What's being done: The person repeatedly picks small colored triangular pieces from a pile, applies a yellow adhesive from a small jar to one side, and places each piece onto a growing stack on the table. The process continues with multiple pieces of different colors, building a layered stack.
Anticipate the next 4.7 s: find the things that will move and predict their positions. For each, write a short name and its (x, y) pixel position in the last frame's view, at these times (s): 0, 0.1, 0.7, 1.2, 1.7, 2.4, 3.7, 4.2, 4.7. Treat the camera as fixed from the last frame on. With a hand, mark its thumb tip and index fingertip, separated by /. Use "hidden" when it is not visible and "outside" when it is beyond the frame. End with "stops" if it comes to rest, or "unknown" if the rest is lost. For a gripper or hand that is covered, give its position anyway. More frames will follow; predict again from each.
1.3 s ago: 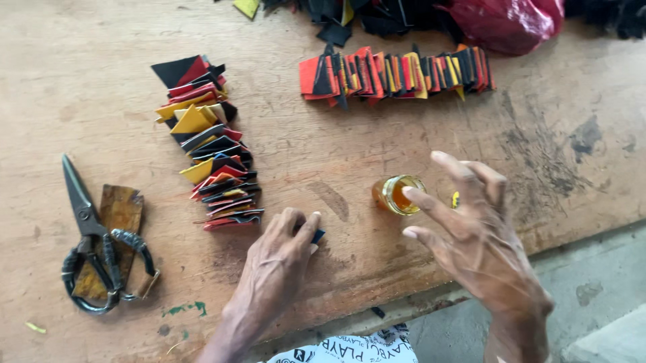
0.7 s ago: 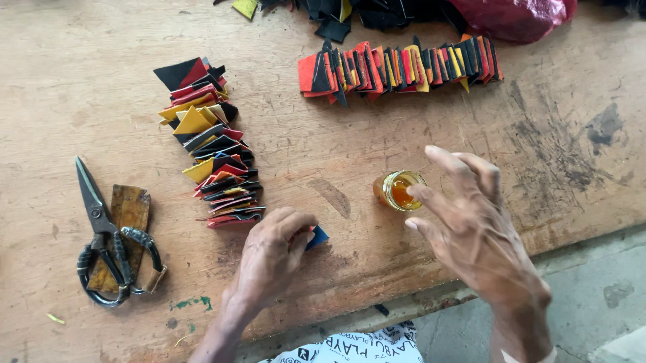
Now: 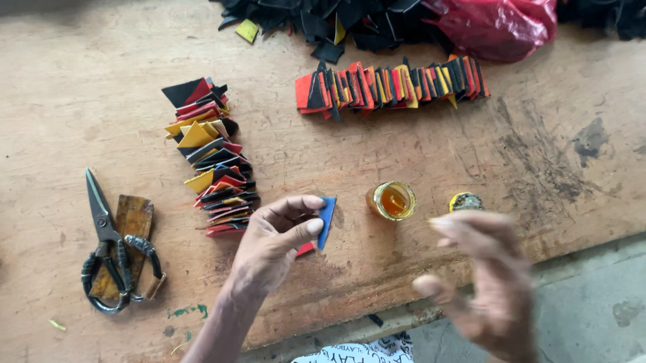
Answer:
small blue piece: (326, 221) (333, 220) (339, 224) (292, 169) (306, 89) (309, 94) stops
red and black piece: (305, 249) (305, 249) (305, 249) (305, 249) (305, 249) (305, 249) (323, 232) (329, 244) (294, 117)
left hand: (317, 225)/(318, 208) (323, 226)/(326, 204) (326, 229)/(333, 203) (302, 179)/(303, 160) (300, 95)/(302, 87) (303, 141)/(305, 140) (325, 234)/(331, 212) (330, 244)/(342, 213) (291, 144)/(294, 123)
right hand: (413, 282)/(430, 224) (376, 292)/(388, 221) (353, 289)/(359, 226) (341, 320)/(329, 285) (389, 289)/(393, 244) (410, 269)/(421, 221) (338, 305)/(340, 248) (360, 259)/(359, 225) (406, 239)/(461, 178)

